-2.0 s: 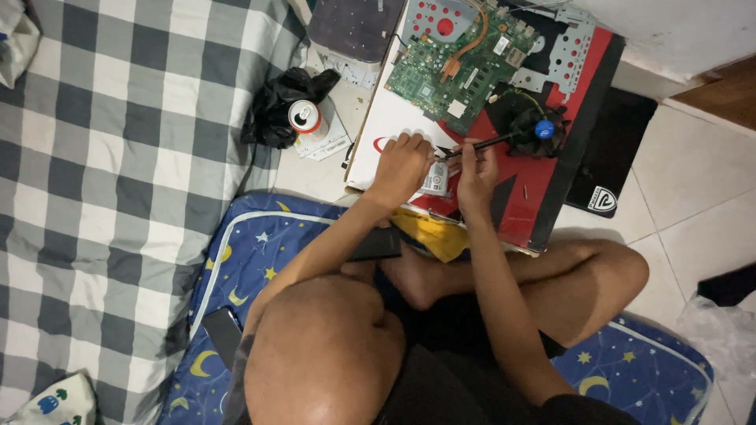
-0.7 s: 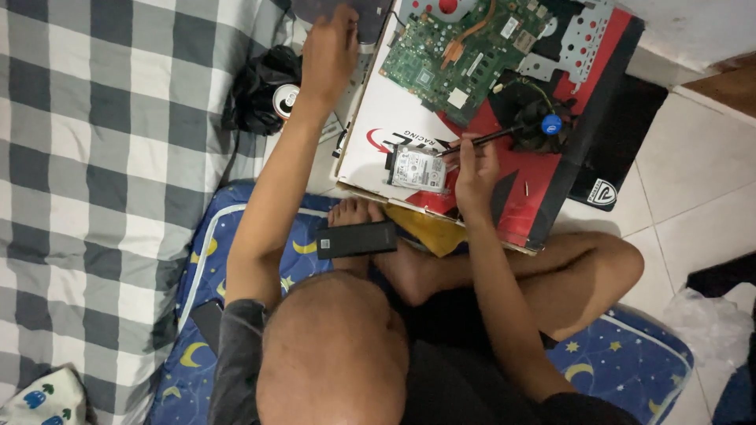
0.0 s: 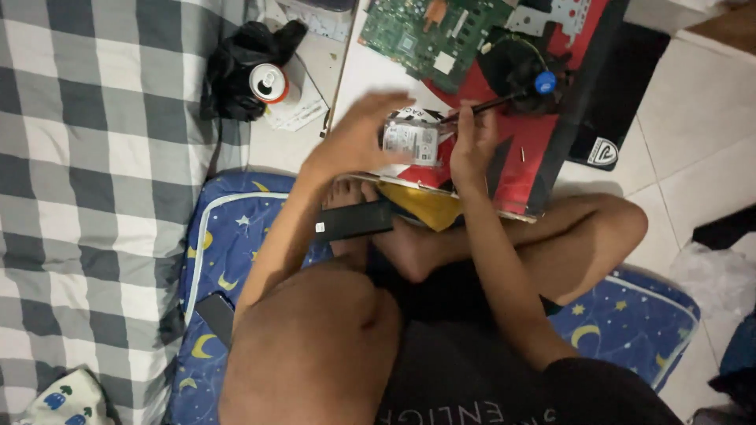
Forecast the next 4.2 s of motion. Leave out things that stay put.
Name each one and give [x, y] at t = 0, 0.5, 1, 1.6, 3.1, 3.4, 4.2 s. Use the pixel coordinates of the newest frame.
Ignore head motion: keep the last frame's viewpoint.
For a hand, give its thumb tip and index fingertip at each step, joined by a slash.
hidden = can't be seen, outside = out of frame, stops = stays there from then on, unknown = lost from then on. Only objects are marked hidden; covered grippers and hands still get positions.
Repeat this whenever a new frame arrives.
black screwdriver: [477, 109] [471, 106] [470, 105] [470, 105] [445, 125] stops
silver laptop hard drive: [410, 143] [409, 142] [408, 143] [409, 142] [422, 154] stops
left hand: [409, 146]/[411, 99] [409, 168]/[413, 112] [410, 165]/[412, 114] [409, 166]/[413, 115] [451, 123]/[455, 111] [460, 130]/[465, 117] [454, 133]/[463, 131]
right hand: [466, 110]/[462, 105] [462, 107]/[456, 104] [460, 109]/[455, 104] [459, 109]/[453, 107] [475, 122]/[487, 99] [454, 113]/[453, 100] [452, 113]/[445, 98]

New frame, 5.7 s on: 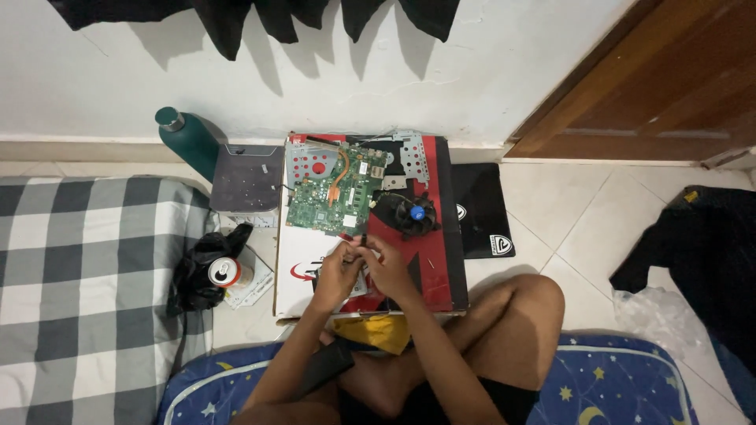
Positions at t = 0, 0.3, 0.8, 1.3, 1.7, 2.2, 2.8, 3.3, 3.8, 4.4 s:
black screwdriver: [360, 247] [363, 246] [367, 247] [372, 255] [388, 243] stops
right hand: [360, 248]/[354, 241] [363, 248]/[357, 238] [363, 250]/[358, 242] [368, 256]/[369, 251] [380, 247]/[372, 243] [378, 251]/[372, 245] [377, 250]/[372, 248] [375, 251]/[371, 249] [380, 249]/[376, 244] [380, 249]/[376, 244]

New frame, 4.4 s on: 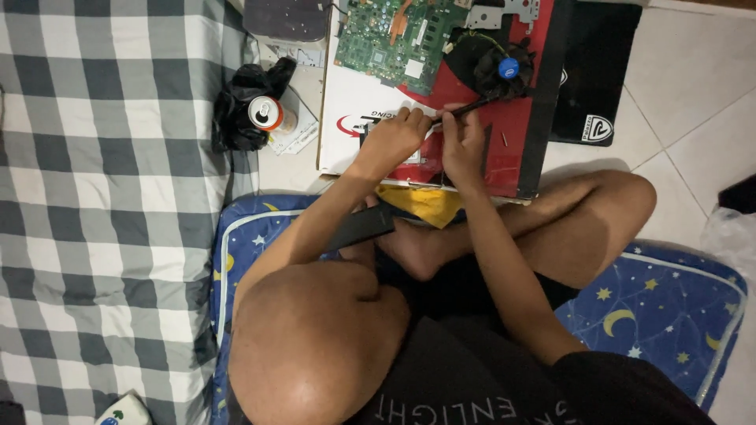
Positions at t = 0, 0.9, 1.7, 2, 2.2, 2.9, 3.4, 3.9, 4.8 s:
black screwdriver: [458, 111] [444, 106] [430, 110] [427, 105] [425, 96] [445, 95] [453, 92] stops
silver laptop hard drive: [399, 146] [399, 145] [395, 147] [395, 147] [395, 147] [395, 147] [387, 146] stops
left hand: [416, 125]/[420, 126] [415, 122]/[420, 126] [427, 115]/[443, 97] [434, 107]/[422, 105] [427, 99]/[427, 91] [410, 115]/[416, 114] [416, 147]/[420, 130] [416, 140]/[424, 140] [305, 35]/[305, 41]
right hand: [448, 114]/[446, 108] [433, 110]/[432, 102] [429, 116]/[418, 114] [424, 116]/[425, 111] [421, 114]/[415, 109] [440, 102]/[435, 96] [450, 103]/[443, 93] stops

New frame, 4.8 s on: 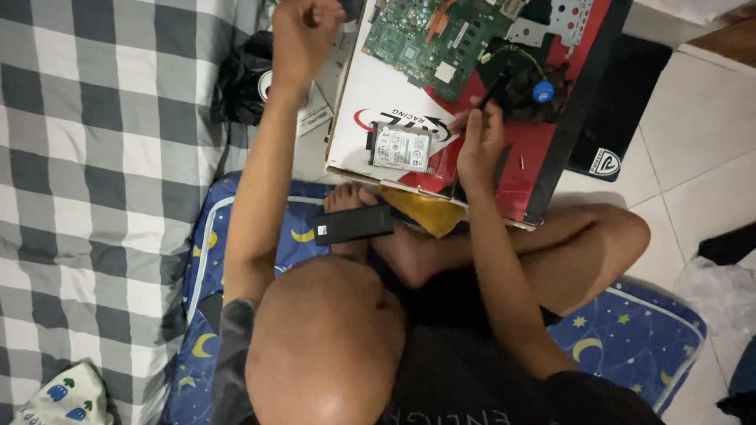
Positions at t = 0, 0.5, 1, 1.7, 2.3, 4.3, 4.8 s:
left hand: [340, 11]/[339, 19] [319, 10]/[319, 11] unknown

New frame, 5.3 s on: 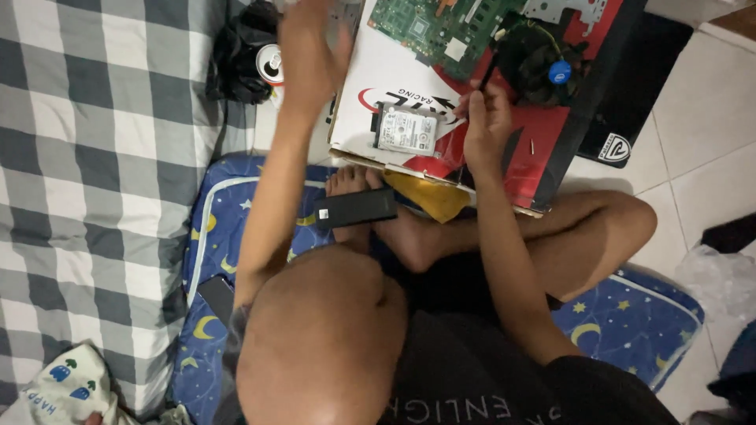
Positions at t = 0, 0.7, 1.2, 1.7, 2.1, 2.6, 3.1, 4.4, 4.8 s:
black screwdriver: [486, 78] [515, 113] [558, 159] [545, 166] [486, 128] [456, 124] [450, 122] [436, 126] [434, 124]
silver laptop hard drive: [408, 131] [425, 119] [474, 158] [458, 146] [411, 122] [408, 124] [406, 124] [411, 136] [414, 136]
left hand: [365, 44]/[357, 17] [422, 149]/[421, 87] [476, 192]/[478, 116] [460, 178]/[453, 114] [415, 143]/[415, 96] [405, 146]/[415, 101] [402, 146]/[416, 100] [445, 135]/[446, 131] [448, 138]/[452, 122]
right hand: [479, 94]/[473, 86] [493, 108]/[493, 110] [526, 163]/[509, 159] [517, 162]/[506, 184] [500, 124]/[475, 123] [446, 121]/[437, 125] [439, 122]/[430, 125] [421, 129]/[413, 113] [424, 129]/[428, 141]

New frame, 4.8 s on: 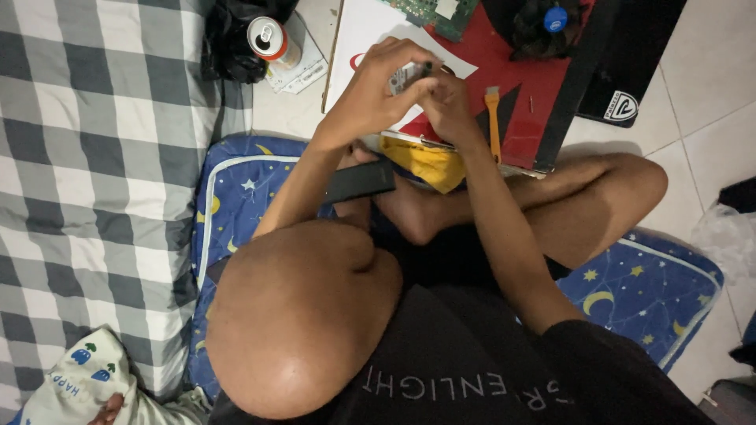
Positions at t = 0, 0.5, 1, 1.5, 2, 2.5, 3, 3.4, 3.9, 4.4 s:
left hand: [436, 79]/[439, 63] [430, 79]/[438, 57] [428, 71]/[440, 59] [435, 81]/[432, 68] [426, 75]/[432, 46] [426, 77]/[429, 63] [422, 76]/[427, 49] [427, 77]/[430, 55] [430, 77]/[427, 58] [403, 89]/[407, 87]
right hand: [415, 84]/[420, 97] [412, 85]/[416, 98] [411, 86]/[408, 92] [410, 89]/[400, 72] [412, 88]/[407, 87] [410, 90]/[401, 77] [408, 88]/[400, 87] [410, 90]/[399, 84] [409, 89]/[399, 76] [418, 79]/[410, 71]

